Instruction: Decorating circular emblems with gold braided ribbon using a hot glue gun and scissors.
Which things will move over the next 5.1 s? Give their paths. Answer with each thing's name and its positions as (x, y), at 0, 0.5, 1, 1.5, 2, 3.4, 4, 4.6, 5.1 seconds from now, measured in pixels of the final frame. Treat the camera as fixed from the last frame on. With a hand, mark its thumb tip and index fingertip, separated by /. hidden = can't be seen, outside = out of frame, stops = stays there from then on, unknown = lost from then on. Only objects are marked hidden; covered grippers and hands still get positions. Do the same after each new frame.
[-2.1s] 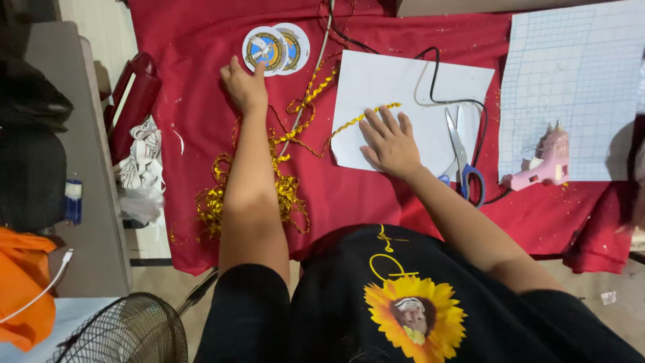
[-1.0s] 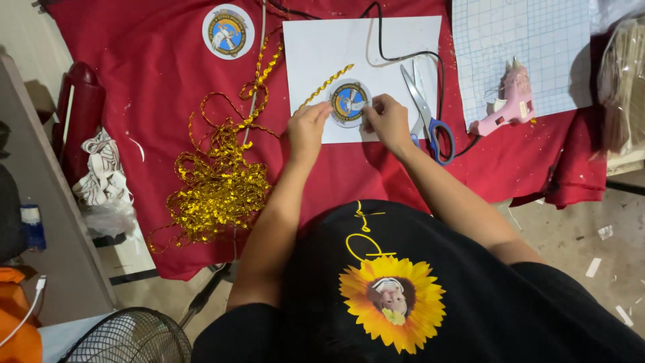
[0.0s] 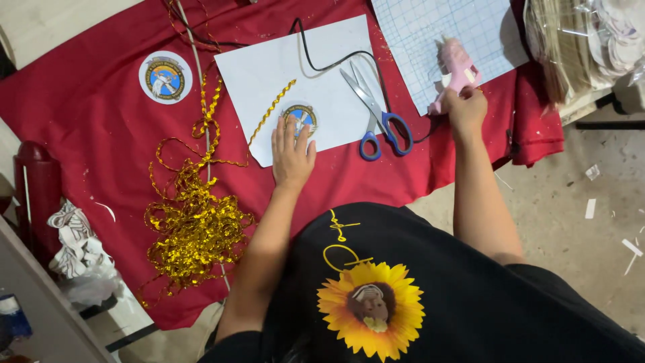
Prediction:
pink hot glue gun: (457, 71) (486, 46) (484, 47) (496, 33) (379, 57) (313, 92) stops
right hand: (450, 91)/(451, 95) (475, 63)/(491, 47) (475, 65)/(495, 42) (482, 52)/(496, 33) (386, 82)/(389, 59) (321, 97)/(324, 93) stops

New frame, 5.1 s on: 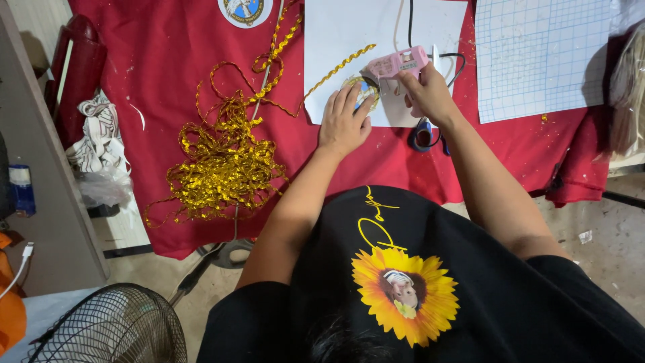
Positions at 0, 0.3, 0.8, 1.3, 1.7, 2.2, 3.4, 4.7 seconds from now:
pink hot glue gun: (397, 65) (395, 63) (391, 64) (385, 66) (383, 67) (396, 64) (401, 65) (532, 84)
right hand: (402, 72)/(404, 70) (399, 71)/(400, 69) (394, 72)/(396, 70) (390, 74)/(392, 73) (388, 75)/(389, 71) (400, 72)/(402, 70) (401, 76)/(409, 70) (385, 96)/(378, 72)

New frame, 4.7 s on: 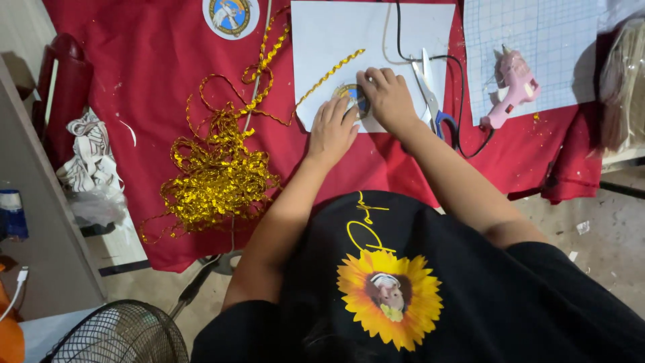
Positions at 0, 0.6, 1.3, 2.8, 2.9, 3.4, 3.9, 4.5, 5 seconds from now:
left hand: (356, 128)/(355, 109) (359, 128)/(356, 113) (328, 75)/(324, 73) (321, 84)/(325, 79) (320, 84)/(325, 78) (317, 85)/(323, 79) (317, 90)/(321, 85) stops
right hand: (368, 97)/(360, 73) (373, 49)/(372, 47) (366, 61)/(371, 56) (362, 72)/(361, 72) (361, 75)/(360, 71) (358, 83)/(357, 78) (358, 88)/(352, 80) (360, 93)/(351, 80) (358, 96)/(345, 82)

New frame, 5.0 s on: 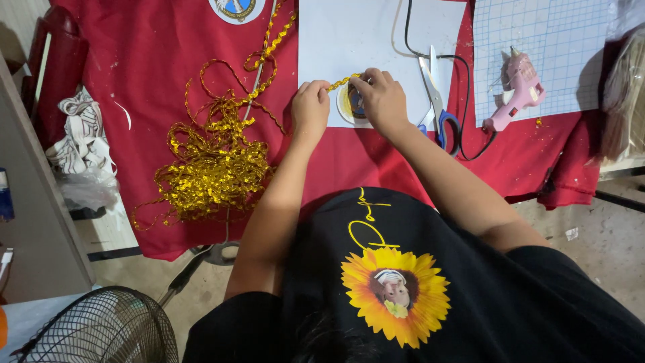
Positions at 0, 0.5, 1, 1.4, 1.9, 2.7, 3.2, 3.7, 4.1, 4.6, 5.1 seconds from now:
gold braided ribbon: (213, 166) (213, 167) (212, 167) (212, 166) (210, 166) (208, 166) (208, 165) (209, 163) (209, 155) stops
left hand: (322, 89)/(327, 84) (327, 95)/(329, 89) (326, 97)/(329, 91) (328, 102)/(331, 92) (333, 105)/(336, 89) (332, 105)/(336, 90) (332, 104)/(336, 89) (334, 86)/(327, 86) (340, 75)/(330, 72) (347, 69)/(337, 60) (349, 75)/(346, 73)
right hand: (364, 94)/(352, 79) (364, 97)/(352, 78) (358, 100)/(346, 80) (357, 102)/(344, 82) (356, 103)/(343, 81) (363, 95)/(345, 81) (354, 101)/(341, 81) (387, 90)/(385, 93) (375, 91)/(376, 88) (378, 89)/(376, 91) (368, 75)/(367, 67)

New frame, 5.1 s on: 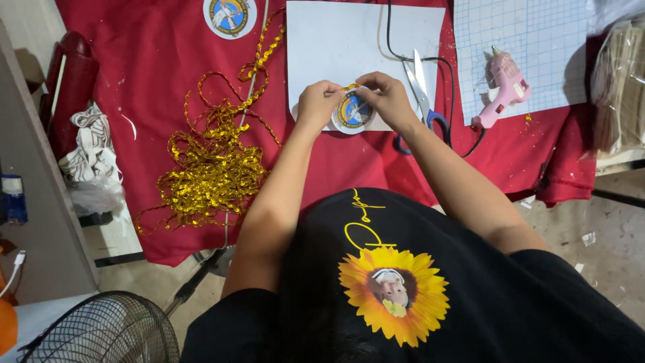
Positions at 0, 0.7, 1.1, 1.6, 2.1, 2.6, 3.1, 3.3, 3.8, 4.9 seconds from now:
round paper emblem with dove: (354, 109) (355, 111) (357, 108) (358, 45) (334, 72) (417, 34) (331, 81) (333, 80) (338, 71) (338, 71)
left hand: (343, 93)/(341, 92) (343, 94)/(343, 93) (337, 92)/(341, 90) (338, 67)/(337, 63) (324, 84)/(325, 88) (388, 66)/(390, 62) (317, 91)/(306, 82) (314, 95)/(308, 78) (318, 108)/(321, 100) (322, 105)/(325, 93)
right hand: (359, 92)/(358, 84) (385, 75)/(382, 80) (365, 95)/(367, 89) (369, 86)/(362, 88) (338, 122)/(339, 111) (329, 154)/(317, 136) (387, 123)/(385, 125) (371, 153)/(369, 150) (431, 123)/(434, 126) (369, 103)/(371, 101)

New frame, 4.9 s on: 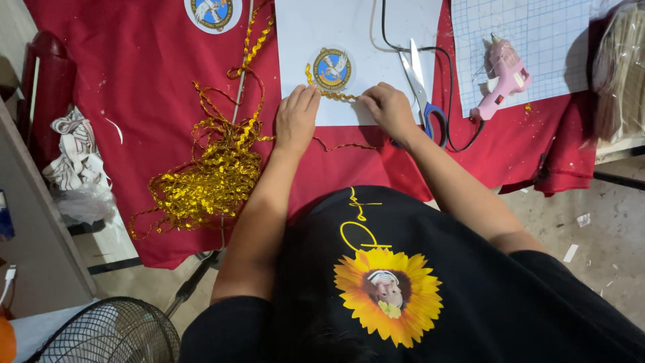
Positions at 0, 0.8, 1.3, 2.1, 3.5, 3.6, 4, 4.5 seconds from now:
round paper emblem with dove: (332, 70) (335, 64) (337, 64) (333, 63) (345, 74) (344, 70) (353, 71) (352, 73)
pink hot glue gun: (506, 76) (507, 68) (511, 59) (379, 81) (380, 98) stops
left hand: (314, 104)/(316, 91) (318, 94)/(316, 88) (317, 93)/(316, 87) (308, 93)/(315, 85) (322, 96)/(323, 84) (324, 95)/(326, 86) (329, 95)/(329, 89) (332, 96)/(332, 93)
right hand: (362, 100)/(365, 98) (503, 89)/(514, 99) (499, 81)/(523, 75) (384, 95)/(382, 96) (386, 108)/(373, 107) (384, 108)/(370, 109) (383, 108)/(375, 107) (382, 108)/(378, 109)

